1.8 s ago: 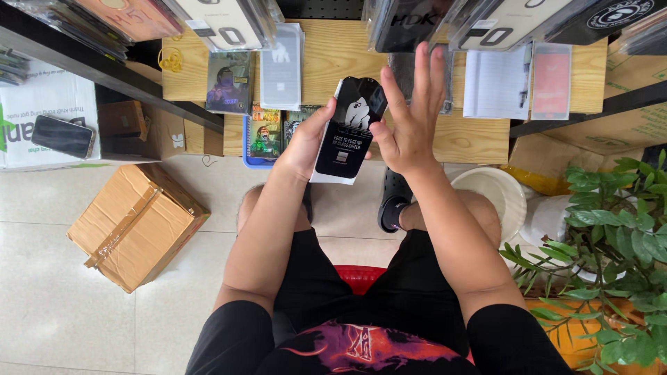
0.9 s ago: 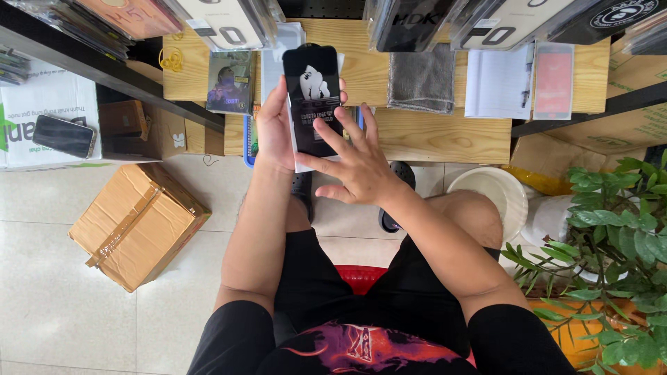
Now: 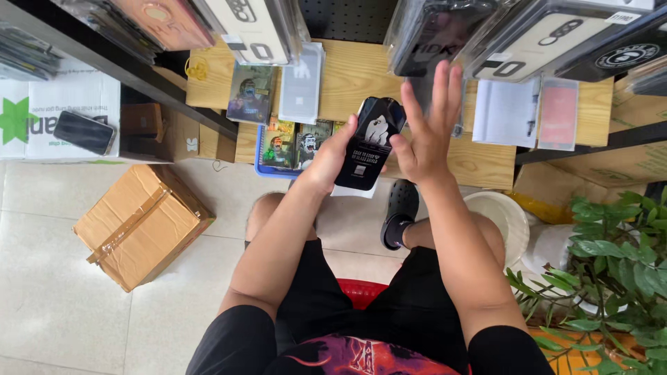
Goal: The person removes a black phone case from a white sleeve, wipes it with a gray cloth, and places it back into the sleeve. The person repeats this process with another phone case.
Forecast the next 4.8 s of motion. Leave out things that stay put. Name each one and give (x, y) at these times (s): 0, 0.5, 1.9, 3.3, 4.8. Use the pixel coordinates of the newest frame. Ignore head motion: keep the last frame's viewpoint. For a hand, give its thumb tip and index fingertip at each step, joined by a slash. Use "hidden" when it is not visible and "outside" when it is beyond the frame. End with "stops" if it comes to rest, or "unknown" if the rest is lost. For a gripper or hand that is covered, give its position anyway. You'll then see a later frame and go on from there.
black screen protector with gorilla print: (370, 144) (371, 139) (335, 115) (326, 117) (332, 120)
white paper sleeve: (354, 192) (358, 188) (345, 170) stops
left hand: (354, 116)/(388, 133) (352, 116)/(390, 127) (308, 95)/(354, 89) (296, 95)/(338, 80) (304, 97)/(344, 82)
right hand: (397, 140)/(406, 85) (403, 132)/(404, 84) (371, 162)/(360, 121) (445, 106)/(467, 94) (460, 100)/(458, 89)

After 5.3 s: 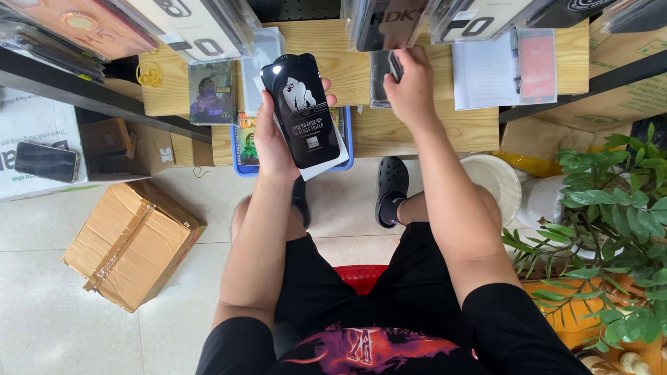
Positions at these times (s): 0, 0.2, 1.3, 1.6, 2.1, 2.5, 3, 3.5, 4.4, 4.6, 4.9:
black screen protector with gorilla print: (302, 110) (304, 111) (297, 112) (296, 109) (294, 102) (278, 102) (320, 114) (343, 127) (352, 130) (348, 138) (345, 140)
white paper sleeve: (323, 167) (324, 167) (319, 169) (319, 165) (318, 161) (302, 157) (316, 170) (322, 103) (336, 113) stops
gray cloth: (385, 79) (377, 77) (384, 73) (381, 66) (371, 79) (366, 109) (361, 118) (369, 106) (374, 93) (360, 101) (359, 103)
left hand: (265, 92)/(314, 73) (267, 91)/(311, 68) (260, 92)/(308, 76) (257, 89)/(306, 71) (256, 81)/(305, 67) (236, 79)/(289, 61) (300, 80)/(338, 77) (328, 107)/(343, 90) (341, 112)/(353, 85) (341, 111)/(349, 90) (342, 113)/(352, 93)
right hand: (391, 75)/(390, 56) (381, 81)/(376, 50) (347, 81)/(366, 42) (362, 76)/(372, 57) (372, 106)/(367, 90) (377, 112)/(372, 89) (355, 103)/(359, 92) (377, 80)/(389, 67) (383, 73)/(389, 66) (368, 86)/(375, 78) (364, 92)/(371, 83)

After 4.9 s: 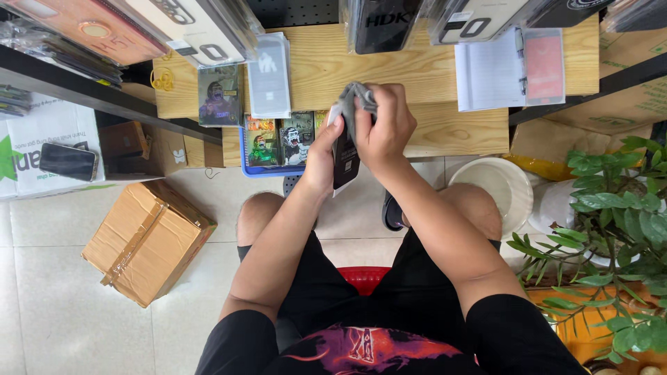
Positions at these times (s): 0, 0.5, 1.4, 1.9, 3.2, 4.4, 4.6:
black screen protector with gorilla print: (345, 143) (328, 126) (338, 133) (337, 146) (298, 109) (341, 145) (338, 142)
white paper sleeve: (333, 115) (304, 105) (318, 142) (324, 150) (287, 137) (329, 152) (321, 150)
gray cloth: (355, 106) (319, 145) (370, 89) (348, 108) (367, 137) (354, 107) (348, 112)
left hand: (341, 116)/(352, 96) (304, 107)/(338, 98) (322, 102)/(353, 102) (327, 96)/(346, 99) (267, 92)/(286, 61) (330, 107)/(348, 108) (321, 111)/(334, 111)
right hand: (359, 95)/(367, 87) (323, 144)/(324, 130) (372, 93)/(377, 87) (335, 129)/(331, 121) (380, 110)/(381, 103) (343, 130)/(337, 118) (335, 137)/(327, 126)

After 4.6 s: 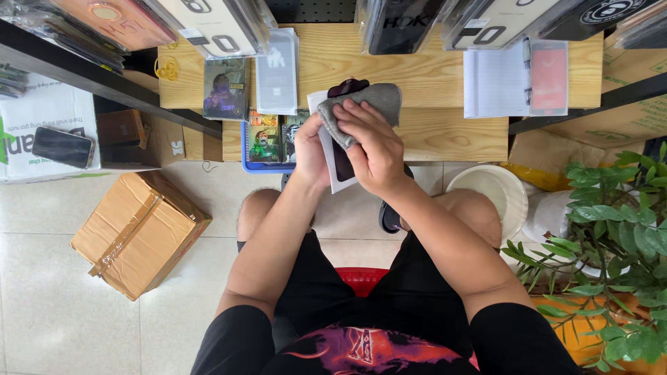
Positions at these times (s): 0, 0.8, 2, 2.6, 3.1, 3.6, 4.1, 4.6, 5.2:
black screen protector with gorilla print: (345, 141) (296, 99) (321, 105) (279, 95) (299, 107) (340, 120) (350, 134) (350, 130) (332, 109)
white paper sleeve: (327, 148) (276, 118) (292, 116) (261, 125) (280, 132) (313, 133) (329, 141) (327, 143) (304, 115)
gray cloth: (360, 110) (333, 151) (335, 128) (323, 167) (378, 131) (405, 91) (376, 102) (371, 98) (345, 125)
left hand: (330, 109)/(342, 110) (263, 83)/(298, 57) (290, 86)/(324, 68) (239, 81)/(275, 49) (262, 85)/(309, 64) (319, 85)/(356, 82) (342, 109)/(361, 107) (340, 102)/(358, 100) (309, 86)/(340, 72)
right hand: (344, 135)/(337, 123) (324, 173)/(312, 167) (319, 162)/(307, 155) (340, 163)/(328, 157) (398, 103)/(392, 97) (408, 94)/(416, 80) (386, 107)/(380, 98) (379, 109)/(372, 95) (333, 154)/(318, 142)

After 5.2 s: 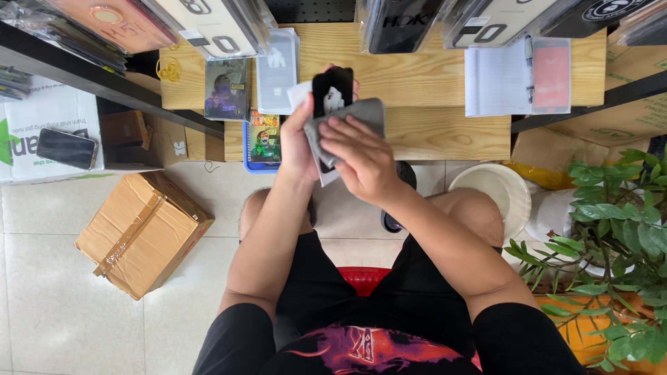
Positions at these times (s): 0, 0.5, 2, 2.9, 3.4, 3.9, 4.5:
black screen protector with gorilla print: (333, 108) (288, 97) (321, 124) (321, 122) (311, 114) (309, 105) (331, 106)
white paper sleeve: (305, 115) (269, 123) (292, 135) (294, 134) (288, 128) (285, 124) (300, 132)
gray cloth: (346, 125) (316, 170) (393, 78) stops
left hand: (310, 86)/(341, 72) (251, 79)/(262, 45) (289, 87)/(327, 72) (288, 96)/(320, 65) (273, 85)/(306, 61) (259, 89)/(286, 57) (272, 88)/(299, 89)
right hand: (334, 154)/(319, 142) (318, 179)/(305, 175) (367, 109)/(360, 104) (372, 108)/(368, 102) (361, 128)/(358, 116) (326, 150)/(351, 111) (357, 142)/(391, 120)

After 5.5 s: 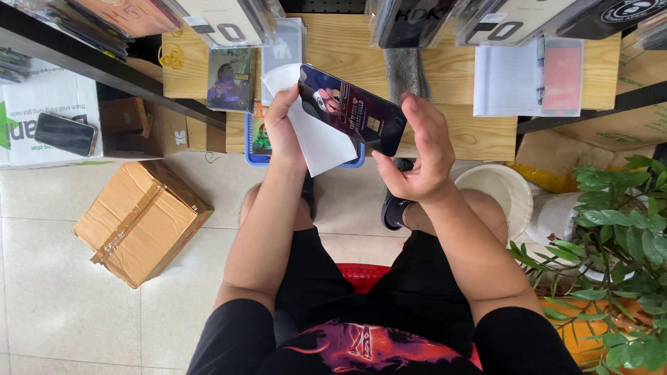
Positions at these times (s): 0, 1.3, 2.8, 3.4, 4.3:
black screen protector with gorilla print: (351, 109) (352, 109) (349, 97) (402, 86) (413, 72)
white paper sleeve: (315, 132) (315, 132) (313, 122) (318, 104) (326, 87)
left hand: (299, 87)/(319, 87) (295, 85)/(319, 83) (306, 87)/(315, 74) (308, 81)/(322, 73) (334, 84)/(340, 81)
right hand: (376, 150)/(418, 133) (376, 149)/(417, 128) (371, 123)/(379, 74) (433, 161)/(360, 126) (375, 137)/(384, 71)

